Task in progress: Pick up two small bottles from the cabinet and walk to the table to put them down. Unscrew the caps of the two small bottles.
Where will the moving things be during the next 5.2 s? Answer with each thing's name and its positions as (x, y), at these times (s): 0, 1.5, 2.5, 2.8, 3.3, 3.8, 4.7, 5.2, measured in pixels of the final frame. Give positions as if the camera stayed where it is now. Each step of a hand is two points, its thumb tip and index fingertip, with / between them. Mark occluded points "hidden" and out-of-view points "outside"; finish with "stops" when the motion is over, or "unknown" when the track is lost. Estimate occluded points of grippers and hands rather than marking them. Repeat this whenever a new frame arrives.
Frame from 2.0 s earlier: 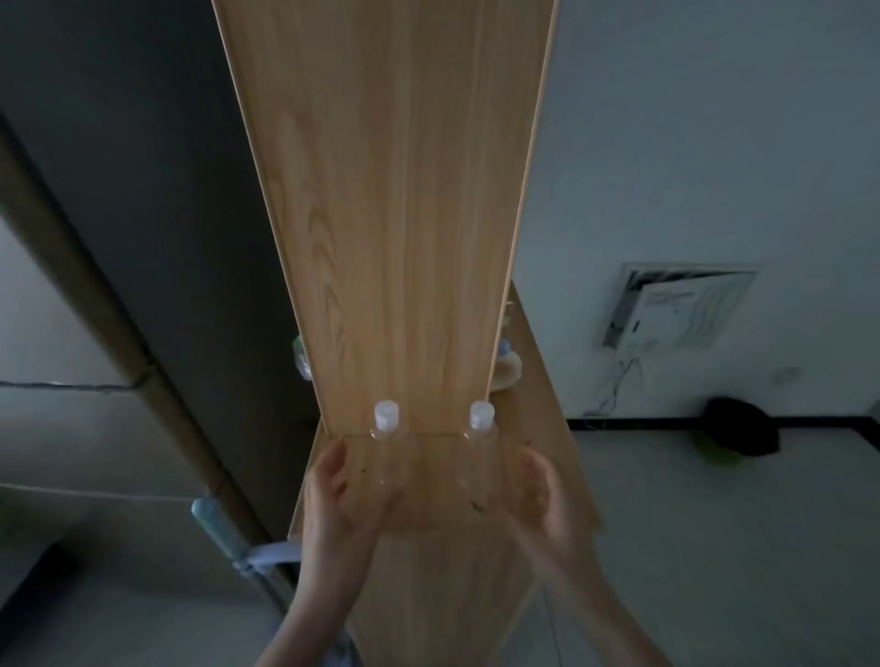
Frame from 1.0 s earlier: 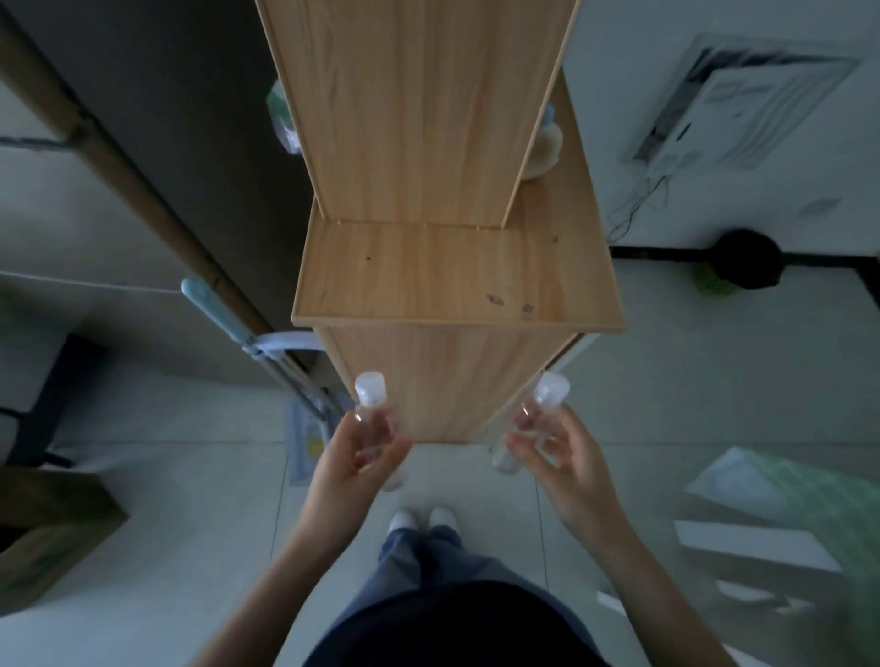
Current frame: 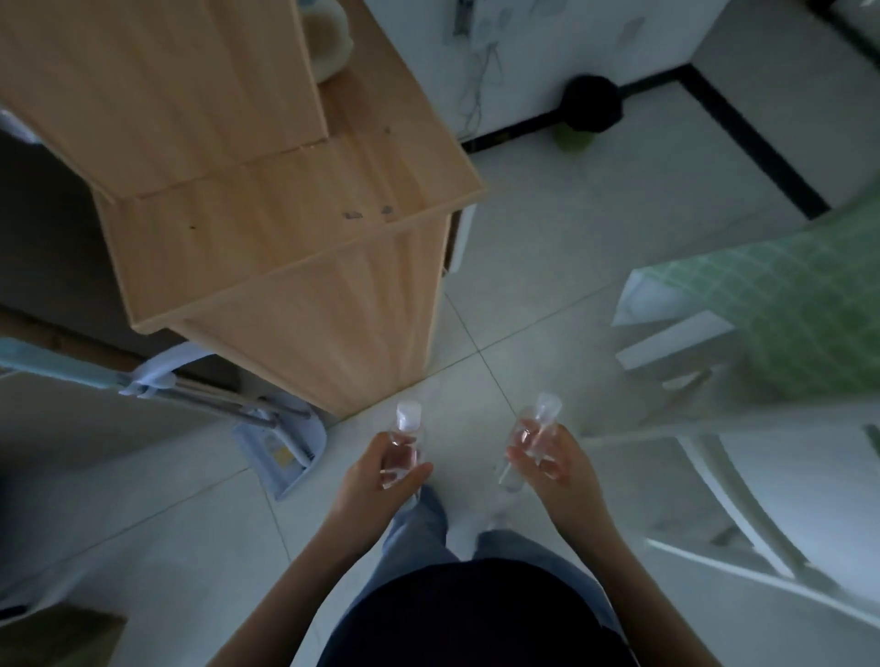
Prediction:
small clear plastic bottle: (404, 452) outside outside outside outside outside outside outside
small clear plastic bottle: (528, 446) outside outside outside outside outside outside outside
small white bottle cap: (408, 415) outside outside outside outside outside outside outside
small white bottle cap: (547, 408) outside outside outside outside outside outside outside
left hand: (427, 465)/(416, 447) outside outside outside outside outside outside outside
right hand: (506, 454)/(519, 434) outside outside outside outside outside outside outside

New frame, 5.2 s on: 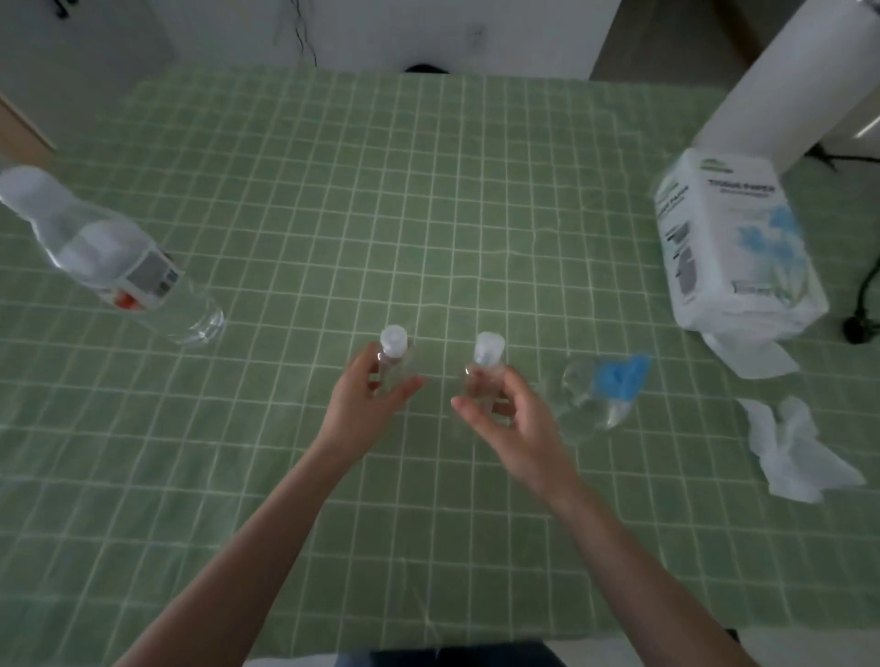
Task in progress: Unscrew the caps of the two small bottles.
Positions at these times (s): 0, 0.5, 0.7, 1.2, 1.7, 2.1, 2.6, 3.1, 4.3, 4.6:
small clear plastic bottle: (480, 389) (445, 436) (438, 494) (417, 585) (428, 555) (427, 574) (427, 564) (425, 560) (408, 570) (420, 510)
small white bottle cap: (488, 348) (478, 358) (463, 392) (442, 477) (466, 485) (466, 494) (465, 475) (464, 482) (469, 483) (493, 450)
left hand: (422, 379)/(409, 349) (428, 390)/(394, 346) (425, 432)/(360, 355) (445, 506)/(441, 489) (448, 501)/(441, 477) (446, 511)/(444, 487) (445, 506)/(440, 473) (441, 504)/(435, 471) (422, 510)/(422, 488) (442, 460)/(430, 429)
right hand: (448, 403)/(459, 375) (439, 416)/(440, 383) (436, 456)/(436, 405) (399, 531)/(400, 484) (442, 481)/(460, 489) (431, 503)/(453, 481) (444, 478)/(456, 464) (444, 490)/(450, 469) (453, 486)/(445, 481) (471, 445)/(486, 435)

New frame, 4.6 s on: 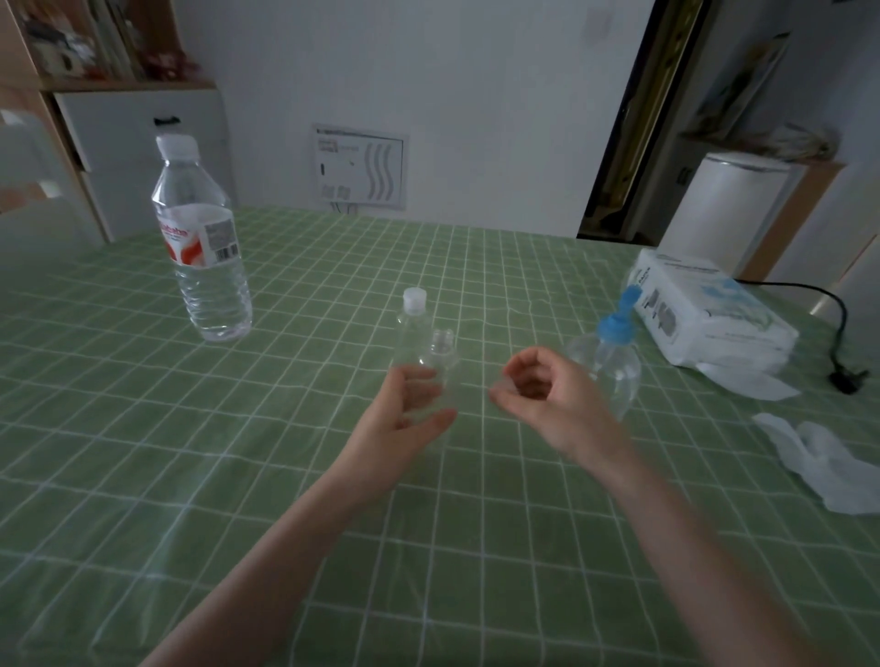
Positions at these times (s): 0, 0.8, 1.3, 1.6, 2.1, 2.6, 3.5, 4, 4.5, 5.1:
small clear plastic bottle: (411, 344) (411, 344) (411, 344) (411, 344) (403, 351) (418, 454) (412, 465) (408, 463) (408, 456) (412, 454)
small clear plastic bottle: (435, 378) (467, 360) stops
small white bottle cap: (414, 301) (414, 301) (414, 301) (414, 301) (406, 303) (456, 415) (453, 431) (447, 431) (448, 425) (451, 422)
small white bottle cap: (506, 388) (490, 397) stops
left hand: (452, 407)/(441, 371) (474, 374)/(447, 345) (465, 394)/(439, 353) (416, 373)/(386, 357) (427, 360)/(405, 344) (438, 482)/(405, 465) (435, 494)/(396, 486) (426, 493)/(393, 481) (426, 490)/(393, 482) (429, 485)/(395, 479)
right hand: (483, 388)/(498, 372) (479, 396)/(489, 373) (479, 399)/(487, 373) (475, 424)/(479, 391) (458, 426)/(460, 404) (426, 415)/(442, 429) (428, 438)/(443, 432) (426, 439)/(417, 420) (430, 433)/(421, 422) (439, 429)/(425, 412)

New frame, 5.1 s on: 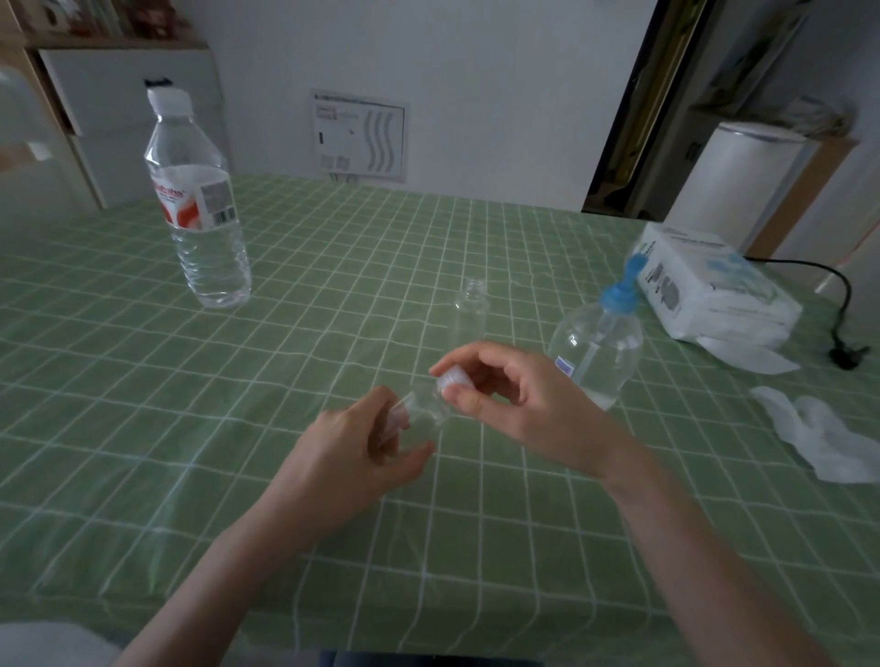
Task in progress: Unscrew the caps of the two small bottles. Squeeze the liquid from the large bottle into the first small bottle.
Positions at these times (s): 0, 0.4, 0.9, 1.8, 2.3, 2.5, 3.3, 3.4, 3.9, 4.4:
small clear plastic bottle: (414, 417) (382, 390) (389, 393) (548, 358) (599, 325) (605, 325) (603, 321) (602, 321) (597, 331) (605, 325)
small white bottle cap: (454, 384) (478, 363) (459, 408) hidden hidden hidden (482, 382) stops
blue pump head: (635, 265) (635, 265) (635, 265) (635, 265) (635, 265) (634, 264) (623, 278) (623, 278) (611, 294) (616, 286)
left hand: (430, 448)/(397, 442) (416, 412)/(394, 415) (420, 415)/(404, 417) (561, 365)/(545, 365) (616, 329)/(600, 329) (622, 326)/(606, 328) (618, 329)/(612, 323) (619, 328)/(614, 324) (617, 341)/(607, 334) (623, 331)/(611, 329)
right hand: (441, 393)/(427, 376) (463, 370)/(452, 351) (445, 413)/(453, 400) (590, 355)/(581, 352) (660, 234)/(642, 250) (619, 207)/(599, 240) (577, 252)/(569, 277) (578, 256)/(569, 277) (570, 273)/(562, 283) (576, 259)/(566, 271)

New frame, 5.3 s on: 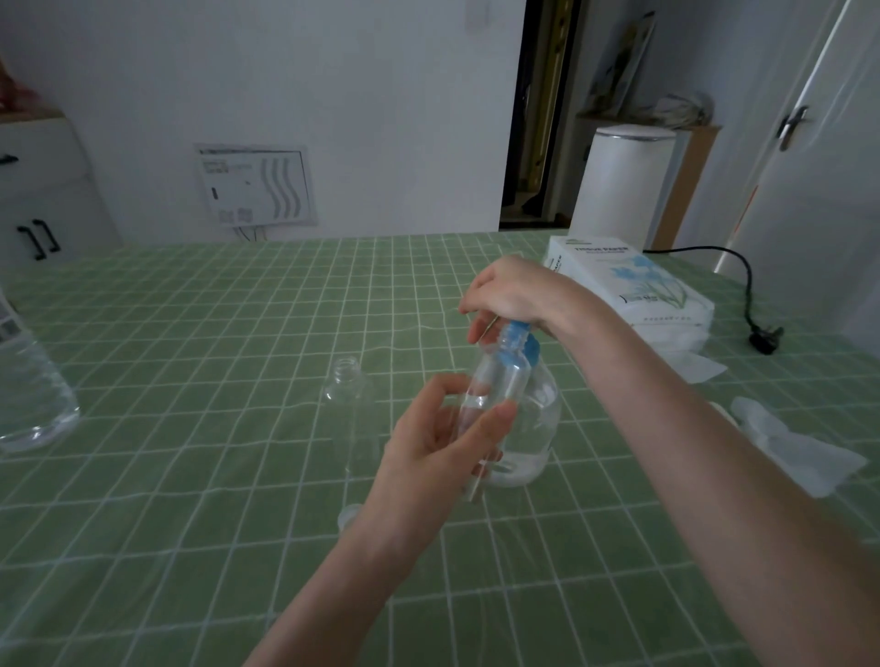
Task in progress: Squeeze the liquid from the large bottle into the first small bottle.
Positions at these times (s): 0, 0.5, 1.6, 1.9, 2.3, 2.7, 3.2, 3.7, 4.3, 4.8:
right hand: (460, 309)/(466, 317) (458, 298)/(464, 307) (463, 318)/(459, 327) (462, 291)/(470, 298) (461, 318)/(462, 327) (458, 302)/(461, 313) (456, 283)/(454, 291) (459, 312)/(458, 322) (461, 309)/(463, 312) (460, 298)/(467, 306)

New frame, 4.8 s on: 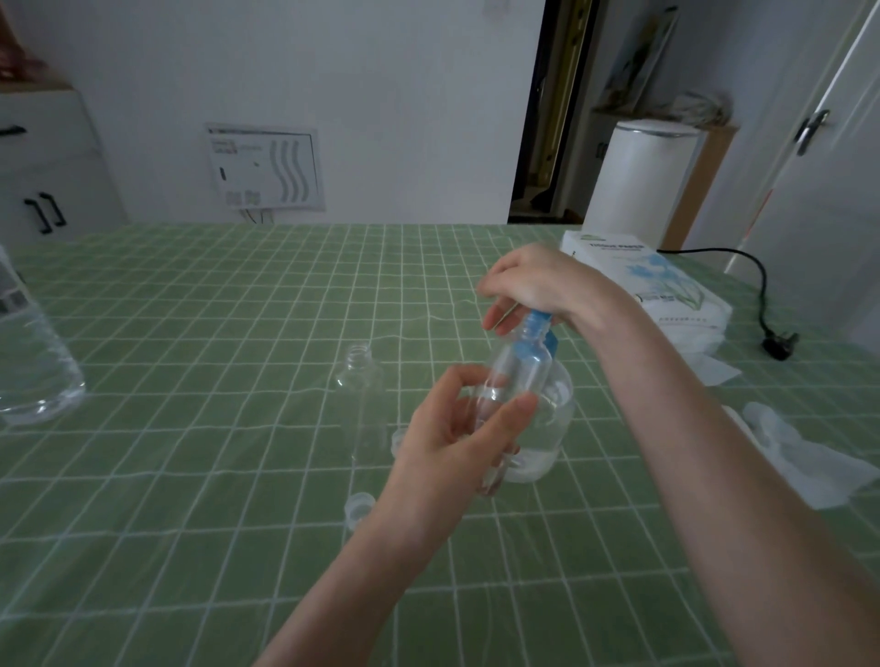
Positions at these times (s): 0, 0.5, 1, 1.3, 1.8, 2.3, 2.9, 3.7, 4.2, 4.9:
blue pump head: (538, 322) (536, 325) (532, 332) (540, 319) (531, 332) (532, 331) (535, 322) (547, 303) (540, 316) (539, 316)
right hand: (476, 289)/(482, 297) (477, 287)/(481, 294) (476, 304)/(483, 306) (481, 281)/(490, 286) (478, 298)/(485, 298) (479, 298)/(485, 294) (481, 289)/(486, 285) (477, 240)/(474, 253) (456, 263)/(464, 300) (460, 264)/(476, 290)

